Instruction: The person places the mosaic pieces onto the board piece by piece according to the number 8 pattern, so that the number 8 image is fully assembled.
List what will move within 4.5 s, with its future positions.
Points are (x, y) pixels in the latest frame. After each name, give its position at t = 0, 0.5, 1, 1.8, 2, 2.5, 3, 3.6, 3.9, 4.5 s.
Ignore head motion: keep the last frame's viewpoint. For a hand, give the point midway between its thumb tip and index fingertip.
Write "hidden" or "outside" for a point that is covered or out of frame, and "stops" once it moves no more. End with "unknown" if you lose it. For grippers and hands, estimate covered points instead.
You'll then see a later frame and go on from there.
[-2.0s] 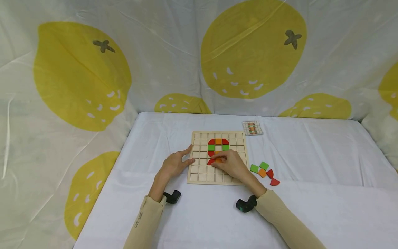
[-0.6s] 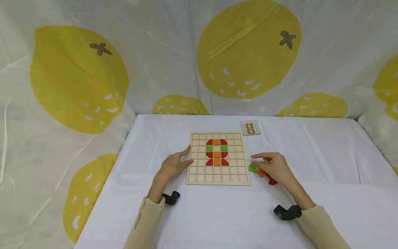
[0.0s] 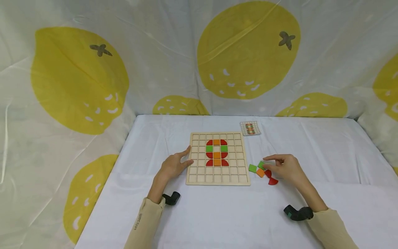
orange square tile: (261, 173) (261, 173) (261, 173) (259, 171) (260, 173) (261, 173) (260, 171) (247, 169) (237, 170) (227, 170)
right hand: (260, 164) (258, 173) (257, 175) (258, 173) (258, 171) (258, 175) (259, 173) (245, 171) (235, 173) (225, 172)

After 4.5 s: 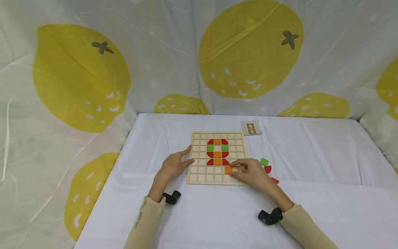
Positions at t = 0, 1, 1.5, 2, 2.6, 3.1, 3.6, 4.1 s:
red quarter-circle tile: (268, 169) (268, 169) (268, 169) (268, 169) (264, 170) (261, 168) (245, 171) (230, 177)
right hand: (225, 171) (224, 170) (255, 161) (266, 169) (262, 172) (259, 170) (241, 173) (226, 179)

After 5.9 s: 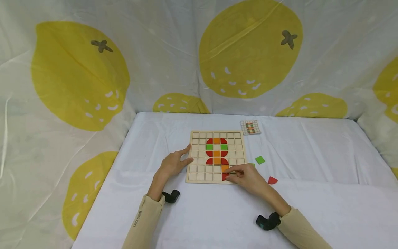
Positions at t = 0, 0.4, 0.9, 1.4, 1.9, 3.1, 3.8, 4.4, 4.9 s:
green square tile: (260, 160) (260, 160) (260, 160) (260, 160) (258, 163) (258, 162) (252, 161) (235, 165) (223, 167)
right hand: (221, 177) (243, 168) (261, 166) (258, 162) (258, 166) (258, 164) (251, 164) (234, 167) (221, 169)

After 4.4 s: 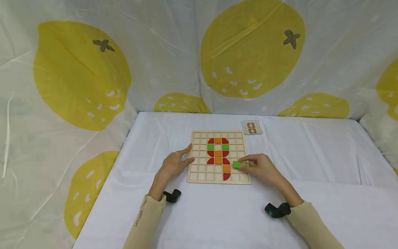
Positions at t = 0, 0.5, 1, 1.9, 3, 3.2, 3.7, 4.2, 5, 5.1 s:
green square tile: (237, 165) (224, 167) (216, 168) (213, 169) stops
right hand: (235, 167) (222, 169) (214, 170) (210, 170) (208, 169) (208, 169) (221, 167) (245, 165) (252, 168) (252, 169)

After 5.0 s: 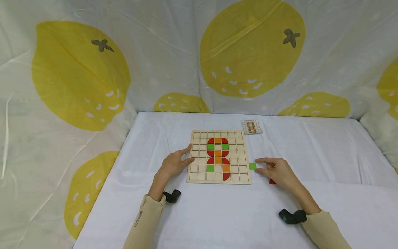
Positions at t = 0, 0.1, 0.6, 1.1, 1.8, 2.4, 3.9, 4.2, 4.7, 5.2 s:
green square tile: (252, 167) (252, 167) (252, 164) (233, 170) (220, 175) stops
red quarter-circle tile: (272, 181) (272, 181) (272, 181) (272, 181) (272, 181) (272, 181) (272, 181) (272, 181) (267, 176) (263, 175)
right hand: (252, 168) (251, 169) (250, 166) (231, 172) (218, 177) (216, 178) (269, 176) (272, 181) (266, 180) (263, 176)

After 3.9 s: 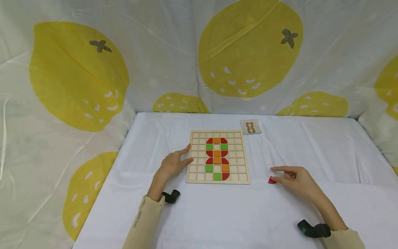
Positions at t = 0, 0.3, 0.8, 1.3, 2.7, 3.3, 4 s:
red quarter-circle tile: (272, 181) (272, 181) (266, 176) (262, 175) (215, 177) (208, 176) (209, 175)
right hand: (268, 175) (271, 181) (265, 179) (262, 176) (213, 179) (206, 178) (207, 178)

